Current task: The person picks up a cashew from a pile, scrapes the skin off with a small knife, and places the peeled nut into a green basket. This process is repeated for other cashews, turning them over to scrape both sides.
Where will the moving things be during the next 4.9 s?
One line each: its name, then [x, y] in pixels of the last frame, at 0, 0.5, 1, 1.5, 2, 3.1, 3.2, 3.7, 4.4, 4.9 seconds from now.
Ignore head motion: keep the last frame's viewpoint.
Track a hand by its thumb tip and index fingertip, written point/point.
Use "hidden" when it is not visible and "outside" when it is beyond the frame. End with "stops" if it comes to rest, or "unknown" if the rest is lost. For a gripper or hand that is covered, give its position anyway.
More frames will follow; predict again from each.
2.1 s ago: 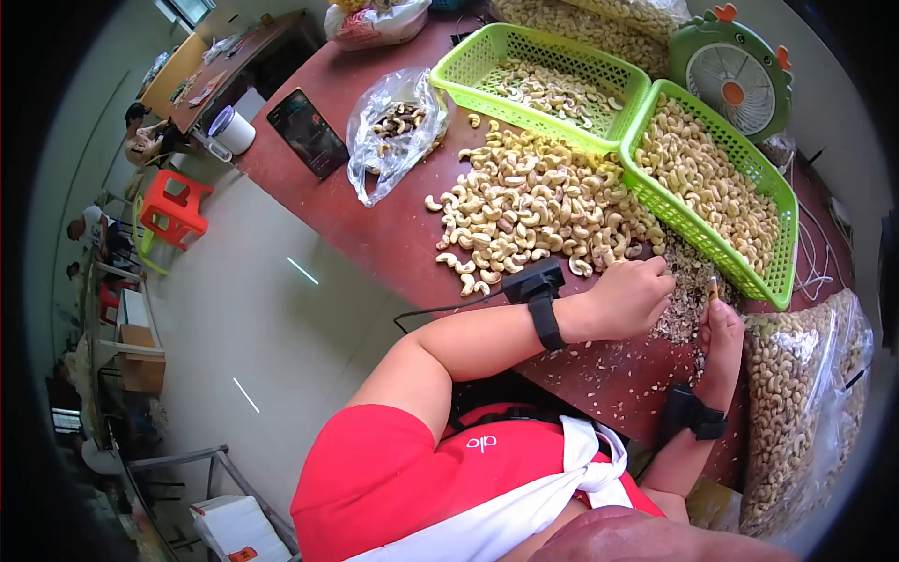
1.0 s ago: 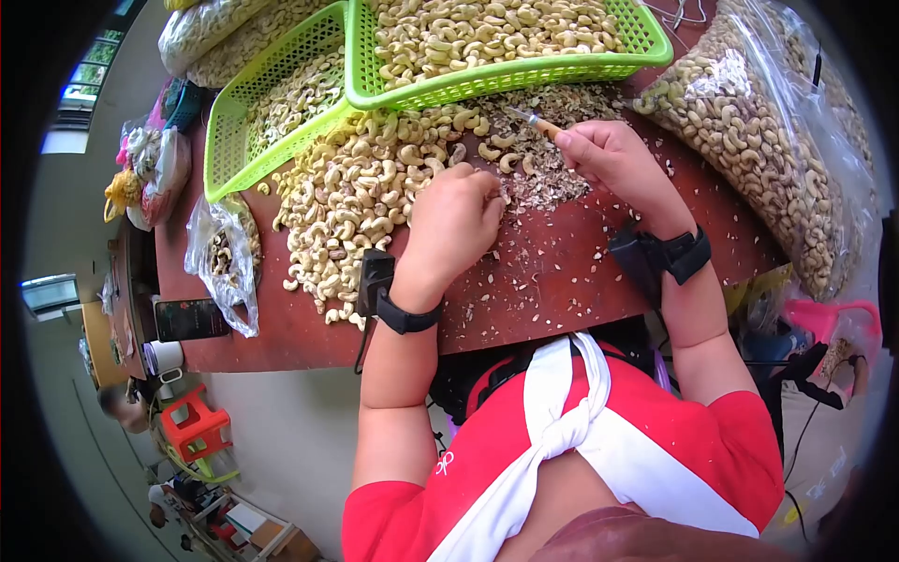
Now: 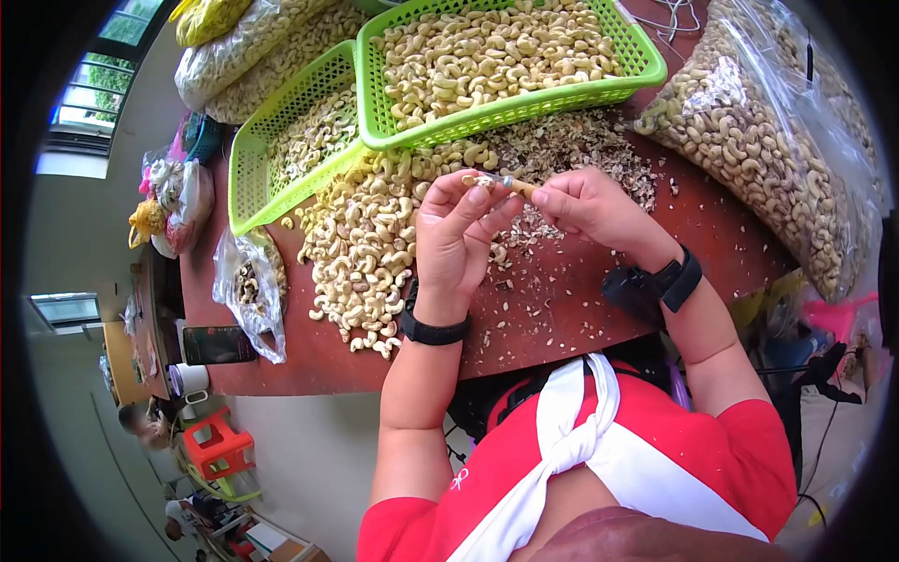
small wooden-handled knife: [518, 185] [508, 193] [510, 180] [497, 185] [496, 188] [509, 181] [515, 177] [507, 192] [506, 201] [508, 200]
left hand: [481, 192]/[474, 177] [473, 190]/[467, 176] [469, 188]/[462, 180] [463, 185]/[462, 173] [462, 187]/[463, 171] [473, 187]/[467, 177] [470, 187]/[463, 173] [475, 198]/[461, 156] [492, 202]/[482, 164] [496, 204]/[489, 181]
right hand: [534, 195]/[552, 227] [525, 198]/[539, 233] [520, 186]/[539, 222] [514, 195]/[534, 228] [512, 193]/[534, 229] [522, 189]/[532, 221] [526, 188]/[538, 220] [522, 200]/[546, 231] [518, 207]/[542, 235] [522, 204]/[549, 230]

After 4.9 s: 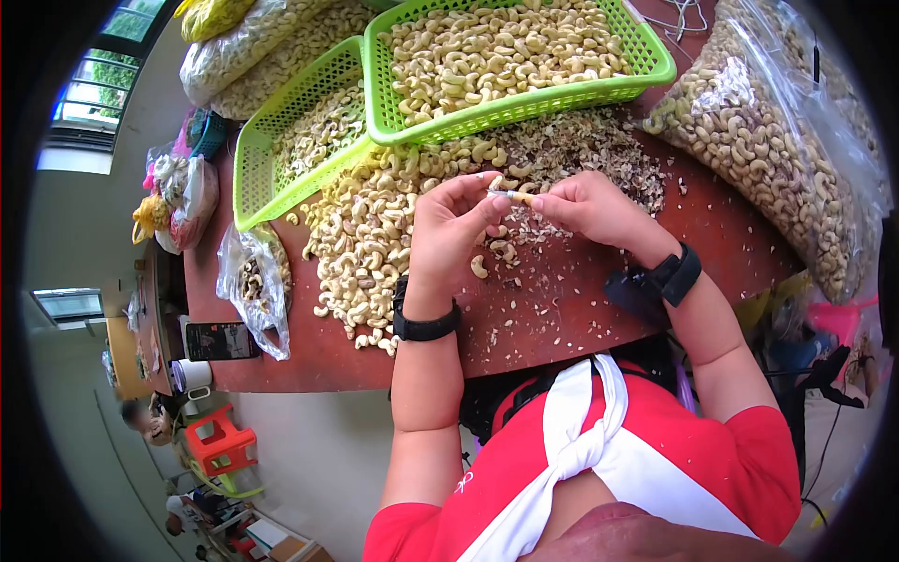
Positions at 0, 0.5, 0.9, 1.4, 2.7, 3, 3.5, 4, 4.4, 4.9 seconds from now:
left hand: [505, 200]/[499, 177] [501, 202]/[497, 170] [490, 186]/[488, 161] [479, 185]/[482, 162] [485, 196]/[485, 167] [502, 208]/[492, 162] [498, 201]/[485, 153] [501, 199]/[481, 154] [505, 205]/[490, 160] [503, 198]/[499, 164]

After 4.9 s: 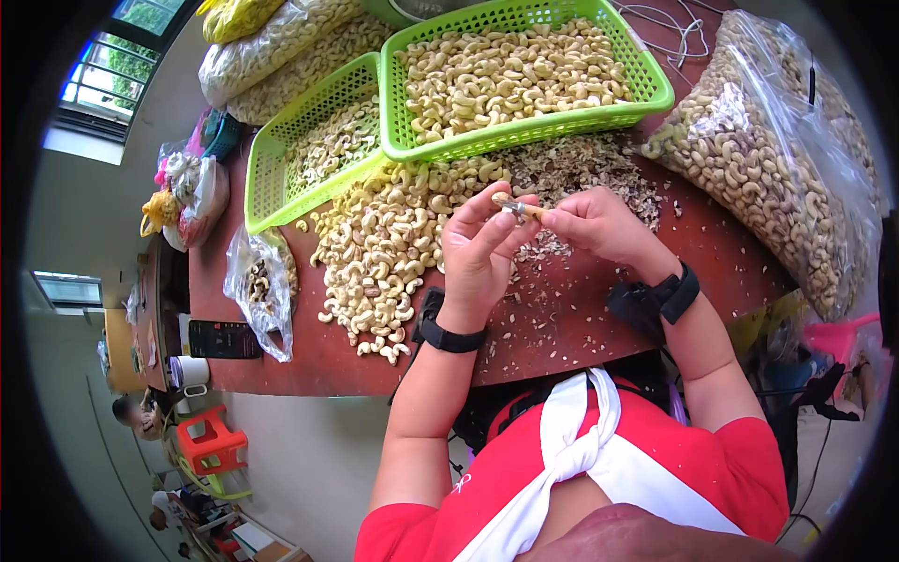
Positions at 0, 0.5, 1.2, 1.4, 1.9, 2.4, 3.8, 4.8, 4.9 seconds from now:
left hand: [507, 215]/[504, 184] [503, 212]/[504, 195] [495, 223]/[489, 227] [491, 220]/[486, 225] [490, 211]/[487, 211] [488, 212]/[486, 213] [483, 214]/[487, 215] [497, 210]/[495, 193] [500, 214]/[496, 198]
right hand: [543, 215]/[566, 243] [544, 216]/[566, 246] [536, 220]/[563, 249] [534, 222]/[558, 251] [537, 217]/[553, 247] [537, 218]/[547, 245] [543, 212]/[548, 243] [541, 214]/[559, 243] [541, 214]/[561, 240]

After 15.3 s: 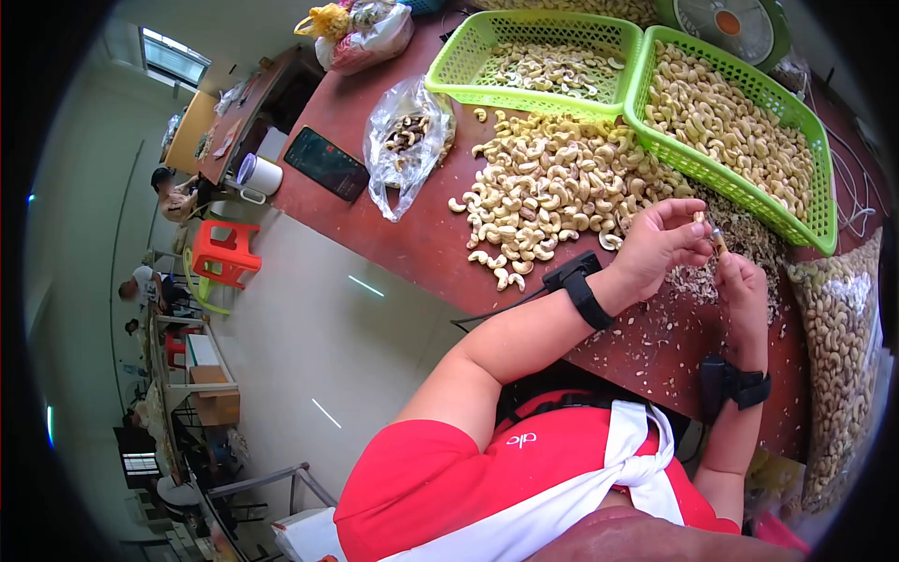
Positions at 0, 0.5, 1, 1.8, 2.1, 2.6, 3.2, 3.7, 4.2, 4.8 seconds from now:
left hand: [700, 226]/[701, 206] [703, 235]/[706, 213] [703, 233]/[705, 218] [702, 233]/[704, 218] [701, 231]/[704, 215] [702, 237]/[703, 213] [702, 239]/[704, 212] [704, 236]/[707, 210] [703, 233]/[709, 212] [701, 238]/[702, 228]

